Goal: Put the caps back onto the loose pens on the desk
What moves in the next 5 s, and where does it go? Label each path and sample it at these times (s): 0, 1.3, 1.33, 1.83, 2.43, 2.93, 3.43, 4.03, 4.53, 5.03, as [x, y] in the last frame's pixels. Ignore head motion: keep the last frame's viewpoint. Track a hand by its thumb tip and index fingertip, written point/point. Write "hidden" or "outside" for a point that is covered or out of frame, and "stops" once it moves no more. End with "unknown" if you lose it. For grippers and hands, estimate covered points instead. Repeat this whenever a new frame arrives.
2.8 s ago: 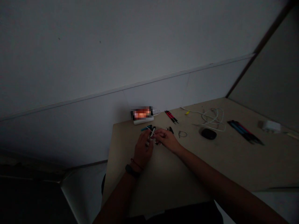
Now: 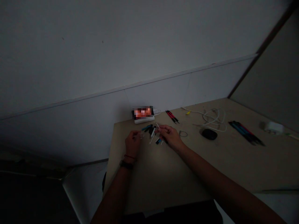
red pen body with white refill: [162, 132] [159, 139] [160, 139] [159, 140] [158, 138] [158, 136] [158, 137] [158, 138] [158, 136] [156, 141]
black pen grip section: hidden hidden hidden hidden hidden hidden hidden hidden [151, 136] [141, 131]
left hand: [140, 134]/[140, 133] [147, 133]/[145, 131] [148, 132]/[146, 131] [144, 132]/[144, 132] [153, 141]/[154, 141] [153, 140]/[154, 141] [155, 140]/[154, 143] [155, 140]/[154, 144] [153, 139]/[154, 140] [143, 132]/[146, 135]
right hand: [158, 130]/[157, 130] [154, 134]/[154, 136] [154, 134]/[154, 136] [154, 135]/[154, 136] [154, 134]/[155, 136] [153, 133]/[155, 138] [152, 135]/[154, 138] [152, 136]/[153, 138] [153, 133]/[154, 136] [151, 140]/[150, 144]

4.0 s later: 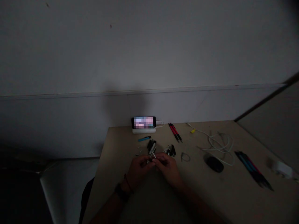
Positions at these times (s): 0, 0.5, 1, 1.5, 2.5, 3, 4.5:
black pen grip section: hidden [150, 155] [140, 149] [141, 150] [149, 155] [148, 156] [148, 158]
left hand: [154, 163]/[152, 165] [153, 160]/[152, 160] [143, 152]/[144, 152] [143, 153]/[145, 153] [152, 161]/[153, 161] [151, 161]/[152, 161] [151, 161]/[151, 165]
right hand: [152, 158]/[153, 159] [155, 156]/[154, 157] [151, 165]/[149, 166] [149, 165]/[148, 168] [150, 164]/[150, 163] [150, 166]/[156, 164] [149, 165]/[153, 164]

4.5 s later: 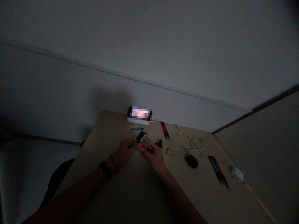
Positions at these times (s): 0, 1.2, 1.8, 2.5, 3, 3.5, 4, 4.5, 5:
left hand: [141, 146]/[139, 150] [140, 143]/[139, 143] [139, 141]/[140, 141] [139, 141]/[140, 140] [140, 142]/[137, 142] [139, 141]/[139, 139] [140, 142]/[139, 142] stops
right hand: [139, 148]/[142, 149] [140, 148]/[141, 150] [139, 149]/[142, 149] [141, 147]/[139, 151] [139, 149]/[142, 151] [141, 147]/[139, 152] [140, 148]/[142, 151] [141, 147]/[141, 156] [140, 148]/[140, 152]

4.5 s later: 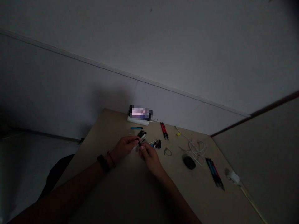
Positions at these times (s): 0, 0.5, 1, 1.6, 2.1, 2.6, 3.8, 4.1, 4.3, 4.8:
left hand: [139, 141]/[141, 141] [140, 140]/[140, 142] [139, 139]/[140, 140] [140, 139]/[139, 141] [131, 141]/[132, 136] [138, 138]/[136, 132] [136, 135]/[135, 134] [136, 136]/[136, 138] [137, 137]/[138, 138] [138, 137]/[139, 138]
right hand: [141, 145]/[140, 154] [140, 147]/[139, 151] [140, 146]/[139, 150] [139, 146]/[138, 149] [141, 145]/[139, 149] [141, 145]/[139, 149] [138, 147]/[137, 149] [139, 147]/[138, 148] [140, 146]/[139, 147] [140, 146]/[142, 148]

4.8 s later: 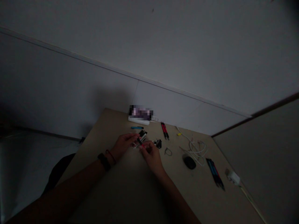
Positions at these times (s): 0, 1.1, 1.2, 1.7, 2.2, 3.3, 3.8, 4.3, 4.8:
red pen body with white refill: [144, 147] [143, 147] [143, 148] [143, 147] [144, 148] [142, 147] [151, 148] [152, 148] [151, 139]
black pen grip section: [139, 141] [139, 141] [139, 141] [139, 141] [139, 141] [138, 140] [141, 139] [141, 140] [139, 134]
left hand: [139, 137]/[140, 138] [138, 136]/[141, 138] [138, 136]/[140, 138] [138, 136]/[140, 137] [138, 137]/[140, 138] [137, 135]/[139, 136] [139, 137]/[139, 138] [139, 136]/[139, 137] [136, 133]/[136, 133]
right hand: [140, 146]/[142, 148] [140, 146]/[143, 146] [140, 146]/[142, 148] [140, 146]/[142, 148] [142, 144]/[140, 153] [142, 143]/[138, 150] [158, 137]/[153, 149] [163, 136]/[154, 150] [165, 136]/[151, 139]

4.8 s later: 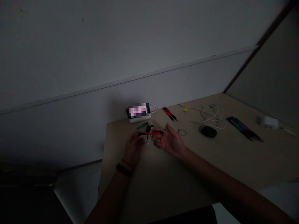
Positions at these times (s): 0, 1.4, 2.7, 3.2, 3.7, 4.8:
red pen body with white refill: [155, 133] [152, 148] [154, 147] [151, 147] [151, 146] [151, 144]
black pen grip section: [142, 133] [142, 138] [143, 139] [142, 138] stops
left hand: [139, 134]/[140, 134] [138, 133]/[139, 131] [149, 140]/[149, 141] [146, 138]/[146, 138] [146, 139]/[145, 140] [146, 140]/[142, 142]
right hand: [166, 122]/[154, 132] [149, 140]/[147, 148] [147, 147]/[148, 148] [149, 142]/[147, 145] [150, 140]/[151, 149] [149, 147]/[151, 148]

